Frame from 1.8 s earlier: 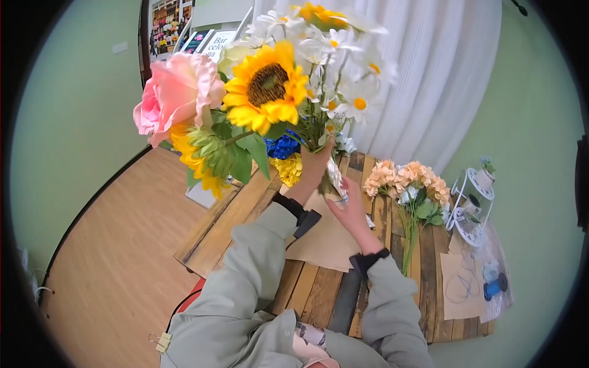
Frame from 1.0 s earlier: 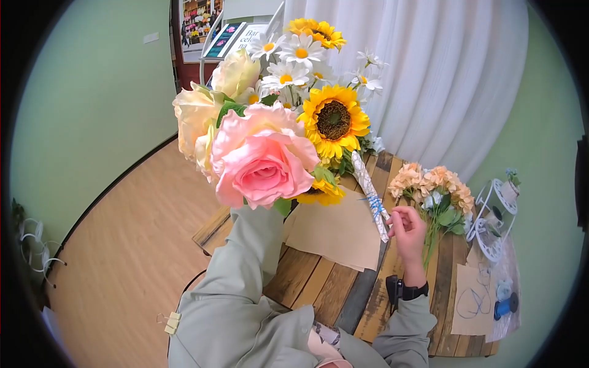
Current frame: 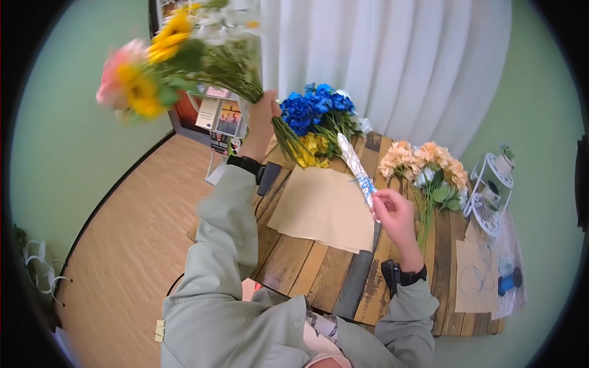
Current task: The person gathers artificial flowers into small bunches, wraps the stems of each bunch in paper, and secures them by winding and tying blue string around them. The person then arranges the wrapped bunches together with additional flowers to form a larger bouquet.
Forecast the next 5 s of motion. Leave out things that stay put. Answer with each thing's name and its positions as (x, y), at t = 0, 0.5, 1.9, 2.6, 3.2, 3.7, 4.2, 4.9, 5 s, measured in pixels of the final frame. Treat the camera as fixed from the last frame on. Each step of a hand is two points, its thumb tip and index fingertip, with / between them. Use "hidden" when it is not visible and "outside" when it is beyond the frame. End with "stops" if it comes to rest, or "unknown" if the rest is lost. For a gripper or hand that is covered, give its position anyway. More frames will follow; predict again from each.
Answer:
bunch of sunflowers, daisies and roses: (207, 64) (261, 126) (334, 134) (282, 197) (277, 208) (277, 208) (274, 213) (276, 205) (278, 203)
white and gold patterned wrapping paper with tan back: (322, 210) (322, 210) (338, 224) (341, 259) (338, 260) (332, 262) (336, 254) (347, 248) (348, 247)
left hand: (274, 92)/(270, 102) (318, 148)/(306, 164) (307, 260)/(312, 253) (312, 302)/(327, 280) (299, 288)/(307, 271) (288, 292)/(297, 285) (296, 276)/(305, 270) (317, 249)/(322, 243) (317, 253)/(324, 248)
right hand: (375, 200)/(374, 197) (325, 222)/(344, 193) (376, 204)/(375, 205) (329, 259)/(331, 262) (327, 271)/(336, 270) (328, 273)/(339, 272) (328, 278)/(340, 275) (335, 268)/(341, 274) (337, 266)/(342, 275)

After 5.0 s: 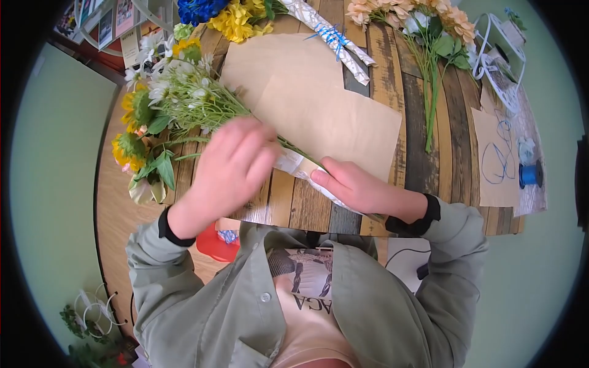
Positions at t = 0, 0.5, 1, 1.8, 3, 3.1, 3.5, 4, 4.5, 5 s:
bunch of sunflowers, daisies and roses: (193, 112) (205, 110) (223, 110) (227, 107) (220, 111) (223, 110) (224, 105) (220, 109) stops
white and gold patterned wrapping paper with tan back: (322, 143) (325, 151) (336, 143) (354, 147) (343, 141) (346, 142) (357, 139) (350, 151) (349, 141) (373, 164)
left hand: (273, 168)/(278, 158) (292, 169)/(309, 151) (299, 152)/(304, 146) (297, 153)/(306, 141) (310, 150)/(313, 142) (311, 151)/(315, 144) (316, 148)/(322, 137) (309, 159)/(315, 149) (314, 180)/(315, 158) (307, 170)/(310, 162)
right hand: (314, 174)/(327, 180) (316, 170)/(325, 185) (380, 216)/(397, 193) (403, 218)/(408, 204) (366, 186)/(369, 172) (367, 192)/(369, 178) (348, 185)/(349, 161) (371, 168)/(382, 148) (401, 127)/(403, 131) (431, 134)/(410, 132)

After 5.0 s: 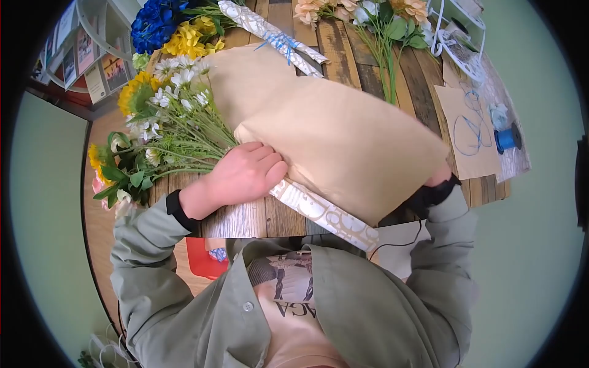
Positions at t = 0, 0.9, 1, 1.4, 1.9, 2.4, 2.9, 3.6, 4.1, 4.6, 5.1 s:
bunch of sunflowers, daisies and roses: (179, 136) (157, 130) (156, 127) (154, 118) (156, 125) (160, 113) (176, 113) (170, 115) (175, 128) (181, 122) (191, 128)
white and gold patterned wrapping paper with tan back: (331, 161) (307, 164) (303, 163) (302, 161) (276, 169) (278, 191) (292, 208) (290, 181) (308, 177) (315, 175) (318, 165)
left hand: (271, 178)/(272, 170) (232, 119)/(236, 68) (242, 120)/(253, 77) (240, 115)/(245, 108) (235, 153)/(247, 102) (208, 133)/(209, 126) (288, 182)/(278, 159) (269, 173)/(274, 141) (284, 162)/(307, 134) (289, 165)/(295, 150) (313, 191)/(332, 171)
right hand: (382, 120)/(362, 122) (323, 171)/(301, 197) (325, 183)/(301, 196) (322, 177)/(300, 199) (302, 176)/(298, 195) (304, 182)/(297, 191) (301, 186)/(300, 188) (334, 183)/(341, 168) (326, 182)/(330, 163) (333, 145)/(319, 167) (325, 150)/(320, 152)

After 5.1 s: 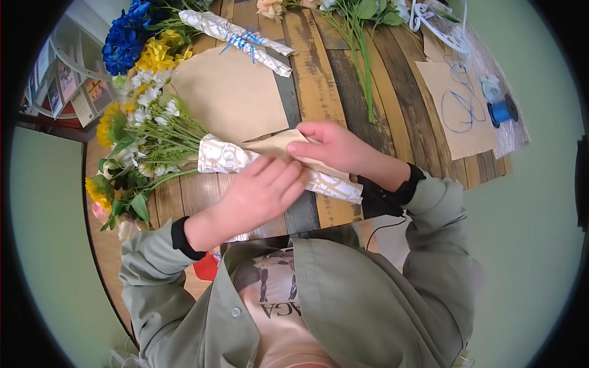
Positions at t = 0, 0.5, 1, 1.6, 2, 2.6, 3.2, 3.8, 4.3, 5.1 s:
bunch of sunflowers, daisies and roses: (156, 147) (158, 148) (158, 145) (155, 148) (155, 150) (131, 145) (134, 150) (127, 147) (125, 154) (130, 158)
white and gold patterned wrapping paper with tan back: (285, 164) (285, 163) (283, 159) (277, 170) (284, 187) (251, 179) (257, 183) (253, 168) (253, 161) (257, 180)
left hand: (284, 191)/(299, 169) (307, 204)/(314, 190) (307, 204)/(311, 185) (280, 184)/(297, 160) (270, 196)/(271, 193) (196, 174)/(202, 165) (241, 175)/(239, 149) (232, 174)/(219, 149) (237, 162)/(232, 142) (268, 192)/(274, 180)
right hand: (290, 148)/(287, 150) (301, 131)/(309, 129) (304, 122)/(311, 120) (296, 170)/(302, 164) (300, 175)/(302, 164) (288, 194)/(295, 172) (289, 197)/(297, 174) (313, 186)/(301, 162) (319, 178)/(306, 155) (290, 182)/(298, 192)

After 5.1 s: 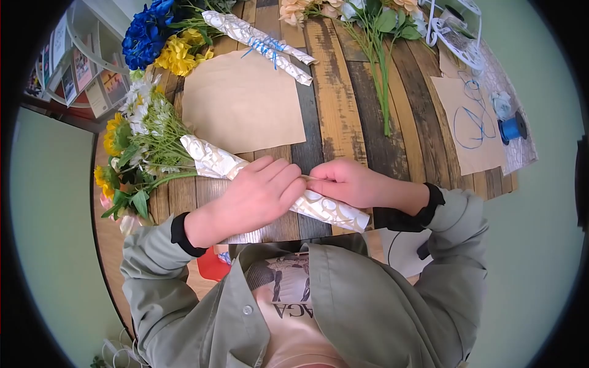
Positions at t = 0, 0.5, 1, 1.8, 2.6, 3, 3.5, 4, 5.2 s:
bunch of sunflowers, daisies and roses: (150, 152) (147, 154) (146, 151) (148, 146) (144, 146) (148, 147) (144, 144) (145, 138) (154, 141)
white and gold patterned wrapping paper with tan back: (276, 184) (272, 178) (266, 170) (266, 165) (266, 153) (268, 160) (261, 156) (261, 150) (272, 153)
left hand: (286, 197)/(293, 185) (291, 195)/(297, 177) (290, 180)/(296, 167) (290, 174)/(294, 162) (280, 167)/(284, 146) (283, 173)/(286, 163) (229, 158)/(229, 140) (241, 146)/(238, 128) (289, 171)/(301, 147)
right hand: (307, 188)/(314, 198) (305, 170)/(310, 178) (303, 162)/(307, 168) (301, 151)/(301, 157) (307, 156)/(306, 152) (304, 141)/(308, 146) (296, 173)/(300, 175) (299, 168)/(304, 173) (309, 136)/(311, 143)

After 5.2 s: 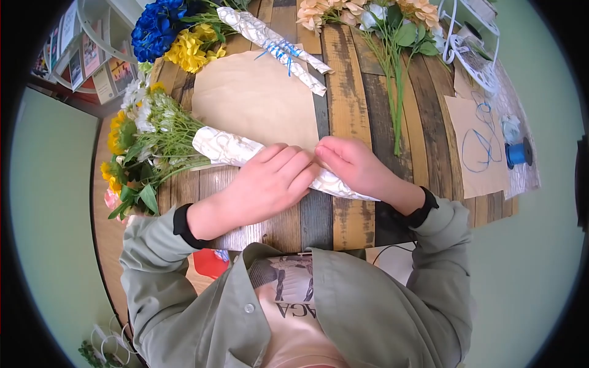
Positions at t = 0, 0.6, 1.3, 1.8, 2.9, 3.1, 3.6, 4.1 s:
white and gold patterned wrapping paper with tan back: (281, 167) (274, 163) (276, 163) (287, 164) (291, 170) (301, 173) (304, 171) (304, 169)
left hand: (297, 187)/(311, 165) (305, 178)/(315, 157) (312, 180)/(316, 162) (302, 171)/(305, 152) (307, 189)/(300, 172) (312, 195)/(304, 178) (315, 187)/(305, 170) (314, 183)/(302, 166)
right hand: (321, 153)/(321, 159) (321, 142)/(325, 149) (323, 135)/(327, 143) (324, 171)/(325, 164) (317, 193)/(327, 186) (326, 199)/(335, 183) (335, 187)/(339, 176) (432, 130)/(440, 133)

